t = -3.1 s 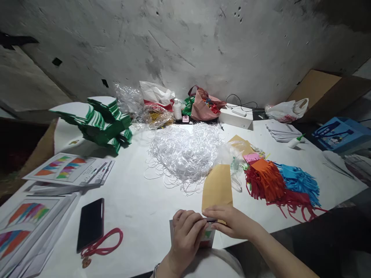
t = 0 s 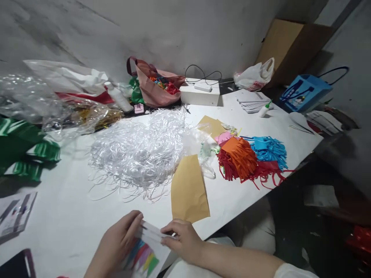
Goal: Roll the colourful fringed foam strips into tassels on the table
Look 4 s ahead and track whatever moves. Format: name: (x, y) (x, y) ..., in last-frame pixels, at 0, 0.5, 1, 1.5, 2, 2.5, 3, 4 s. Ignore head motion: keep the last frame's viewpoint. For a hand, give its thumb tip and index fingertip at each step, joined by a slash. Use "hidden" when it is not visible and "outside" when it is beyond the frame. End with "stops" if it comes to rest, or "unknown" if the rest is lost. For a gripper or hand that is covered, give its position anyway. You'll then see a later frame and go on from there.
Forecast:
stack of colourful printed paper sheets: (145, 253) (167, 262) (165, 258) (153, 267) (149, 275) (151, 276) (150, 276) (142, 237)
tan paper sheet: (189, 190) (187, 191) (177, 178) (161, 187) (158, 191) (161, 192) (160, 190) (118, 183)
left hand: (144, 216)/(141, 222) (177, 212)/(177, 222) (178, 203)/(186, 206) (168, 207)/(175, 222) (165, 212)/(170, 231) (168, 208)/(168, 232) (169, 208)/(170, 231) (124, 214)/(134, 209)

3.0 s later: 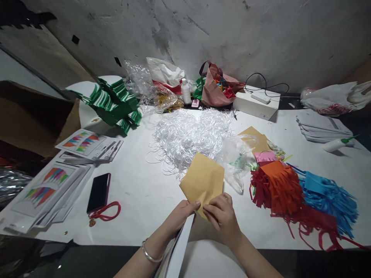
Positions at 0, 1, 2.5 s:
stack of colourful printed paper sheets: (178, 247) (183, 213) (176, 252)
tan paper sheet: (202, 181) (183, 163) (174, 172)
left hand: (204, 200)/(198, 220) (178, 187)/(181, 186) (172, 232)/(181, 224)
right hand: (209, 208)/(203, 209) (199, 206)/(202, 191) (201, 225)/(198, 215)

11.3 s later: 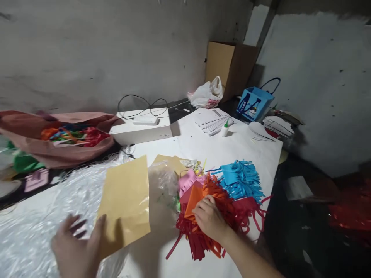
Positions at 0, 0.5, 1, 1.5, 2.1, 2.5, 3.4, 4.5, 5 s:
orange fringed foam strip: (200, 201) (202, 200) (206, 202) (205, 203) (237, 164) (219, 240) outside outside outside
right hand: (197, 212)/(193, 215) (196, 213)/(192, 213) (194, 206)/(191, 208) (198, 189)/(193, 192) (258, 153)/(254, 150) (251, 244)/(232, 244) outside outside outside

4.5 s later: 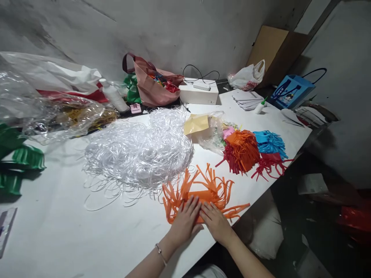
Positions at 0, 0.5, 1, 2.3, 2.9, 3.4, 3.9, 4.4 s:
left hand: (201, 225)/(201, 204) (190, 221)/(185, 203) (187, 226)/(186, 208) (193, 224)/(195, 223) (191, 223)/(195, 223) (194, 219)/(193, 223) (190, 199)/(188, 204) (189, 197)/(187, 200)
right hand: (204, 220)/(198, 211) (202, 202)/(204, 187) (214, 217)/(205, 209) (202, 223)/(205, 222) (205, 221)/(205, 223) (204, 216)/(202, 217) (206, 197)/(207, 203) (203, 207)/(201, 206)

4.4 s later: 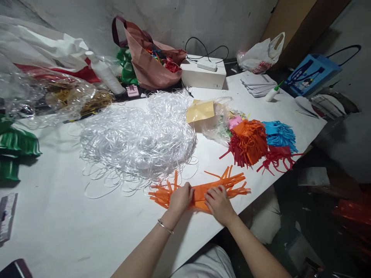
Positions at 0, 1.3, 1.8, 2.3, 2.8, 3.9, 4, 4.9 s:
left hand: (191, 188)/(189, 191) (190, 187)/(188, 193) (191, 194)/(196, 193) (194, 194)/(196, 193) (191, 195)/(193, 195) (192, 194)/(195, 194) (192, 193)/(195, 194) (190, 189)/(192, 192)
right hand: (206, 200)/(203, 198) (212, 185)/(212, 186) (206, 192)/(204, 194) (204, 192)/(202, 193) (208, 192)/(206, 192) (205, 191)/(204, 193) (203, 191)/(202, 193) (210, 187)/(208, 189)

